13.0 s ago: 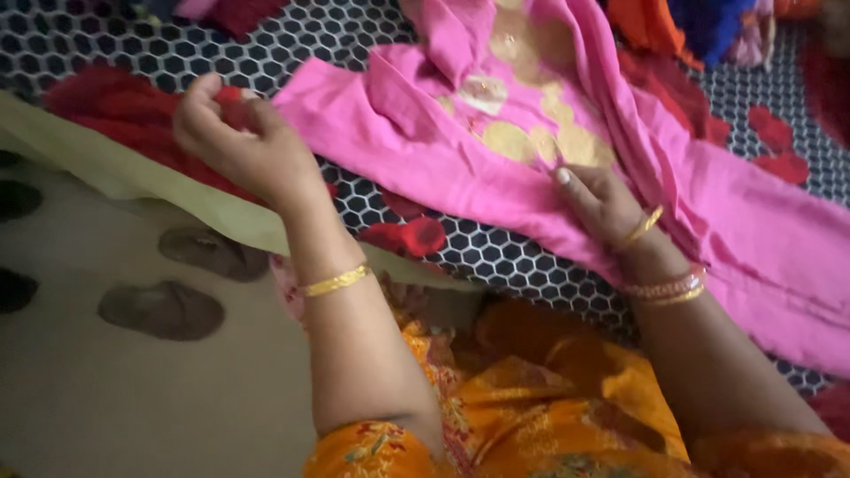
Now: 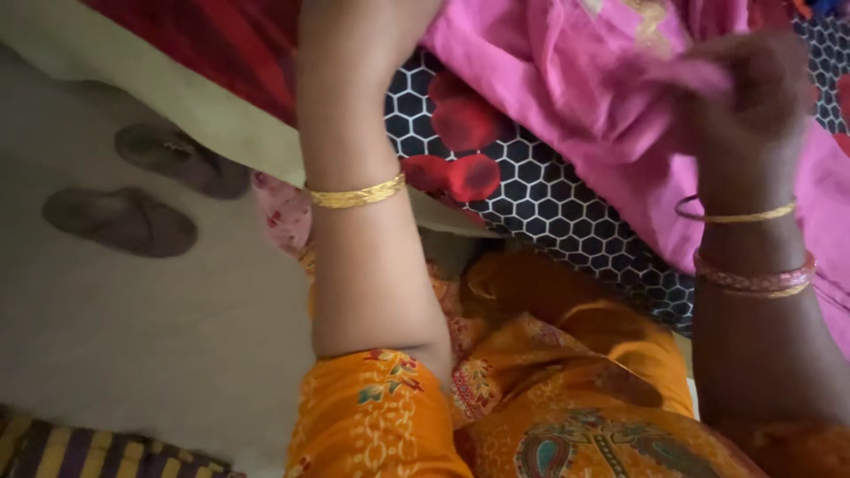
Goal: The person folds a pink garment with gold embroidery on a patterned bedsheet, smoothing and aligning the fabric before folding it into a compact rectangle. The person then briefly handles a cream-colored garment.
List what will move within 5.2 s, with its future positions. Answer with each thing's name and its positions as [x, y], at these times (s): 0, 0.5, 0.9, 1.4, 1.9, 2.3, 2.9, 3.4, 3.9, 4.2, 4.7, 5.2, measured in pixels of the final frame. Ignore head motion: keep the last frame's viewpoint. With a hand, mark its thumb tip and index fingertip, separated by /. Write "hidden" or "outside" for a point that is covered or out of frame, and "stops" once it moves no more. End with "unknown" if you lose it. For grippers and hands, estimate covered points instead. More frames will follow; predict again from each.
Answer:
pink garment with gold embroidery: [611, 106] [651, 127] [663, 134] [749, 199] [731, 186] [752, 171] [775, 170] [773, 170] [784, 176] [739, 178] [732, 188] [756, 191]
right hand: [686, 72]/[702, 59] [704, 149]/[754, 67] [680, 185]/[684, 156] [523, 209]/[538, 127] [714, 18]/outside [660, 34]/outside [705, 1]/[680, 0] outside outside/[686, 0] [722, 3]/[694, 7] outside [706, 9]/outside

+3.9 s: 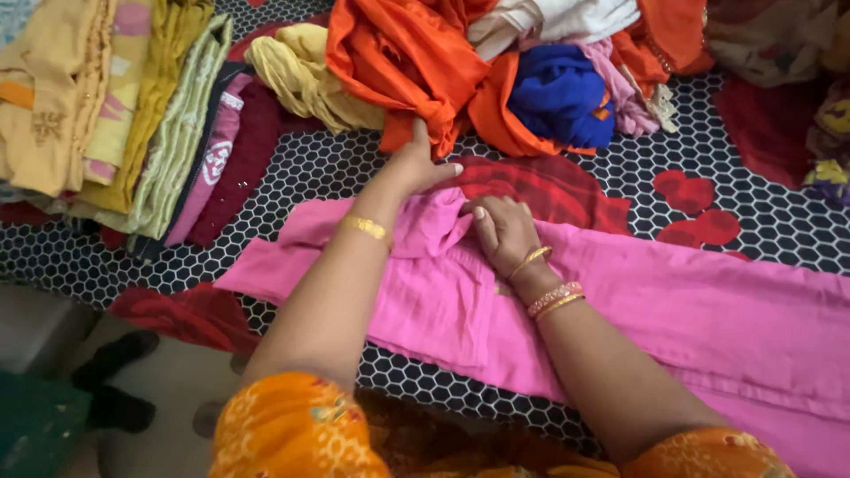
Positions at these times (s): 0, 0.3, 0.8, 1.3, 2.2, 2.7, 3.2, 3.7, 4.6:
left hand: [458, 171]/[413, 112] [447, 206]/[447, 197] [427, 184]/[432, 188] [354, 119]/[352, 112] [368, 144]/[361, 134] [365, 172]/[350, 127] [346, 153]/[329, 127] [357, 221]/[339, 190] [309, 155]/[306, 141]
right hand: [479, 211]/[469, 211] [475, 216]/[471, 216] [475, 215]/[480, 194] [466, 222]/[469, 211] [459, 231]/[454, 222] [462, 225]/[461, 222] [467, 222]/[468, 219] [471, 217]/[473, 213] [476, 213]/[471, 213]

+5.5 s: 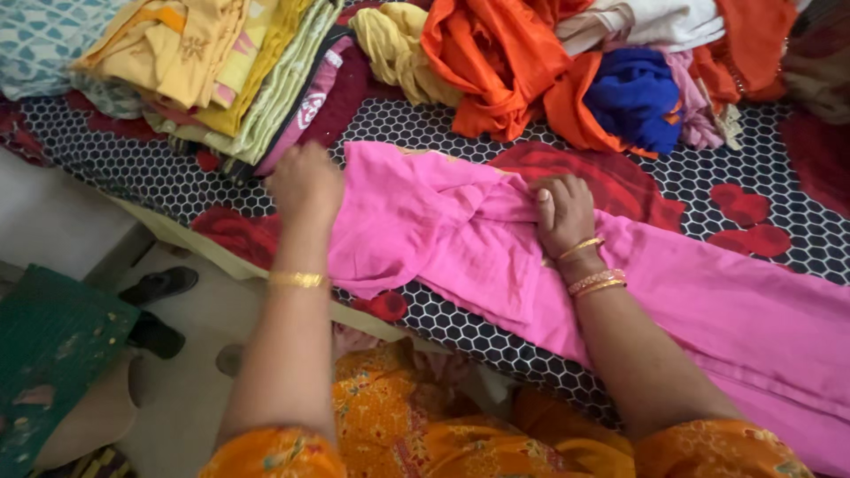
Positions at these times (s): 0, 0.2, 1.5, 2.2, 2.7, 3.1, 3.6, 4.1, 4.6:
pink garment with gold embroidery: [627, 295] [630, 290] [635, 298] [641, 305] [636, 316] [630, 305] [609, 287] [613, 283] [608, 292]
left hand: [331, 156]/[324, 156] [371, 123]/[345, 144] [362, 149]/[369, 113] [477, 200]/[471, 161] [422, 178]/[433, 172] [424, 217]/[427, 183] [367, 141]/[353, 129] [377, 126]/[368, 109] [365, 136]/[366, 124]
right hand: [543, 191]/[537, 189] [544, 190]/[538, 189] [550, 189]/[542, 186] [586, 186]/[579, 176] [587, 262]/[587, 241] [579, 281]/[579, 248] [606, 238]/[623, 224] [624, 219]/[633, 219] [626, 207]/[631, 200]

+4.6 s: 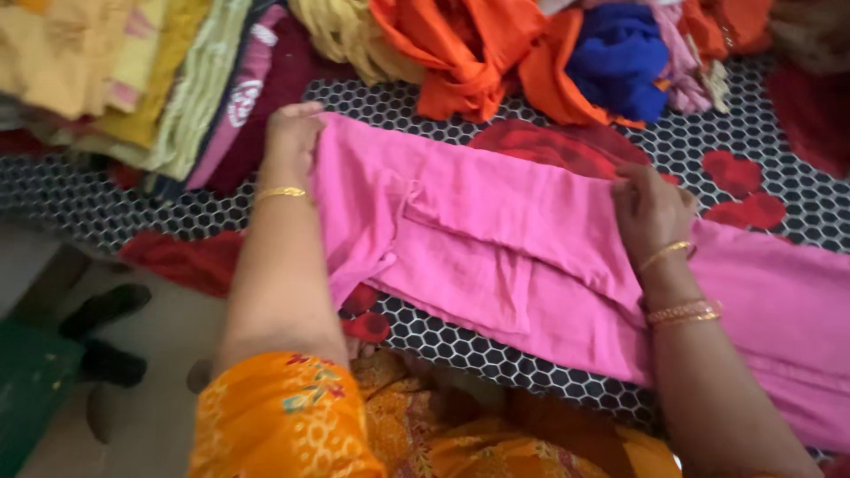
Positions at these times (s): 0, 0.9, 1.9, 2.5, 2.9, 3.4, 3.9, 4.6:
pink garment with gold embroidery: [598, 272] [603, 287] [654, 296] [666, 288] [666, 283] [680, 287] [673, 285] [662, 288]
left hand: [319, 126]/[318, 112] [369, 155]/[361, 132] unknown
right hand: [615, 187]/[619, 178] [721, 214]/[730, 199] [770, 310]/[757, 281] outside outside outside outside outside

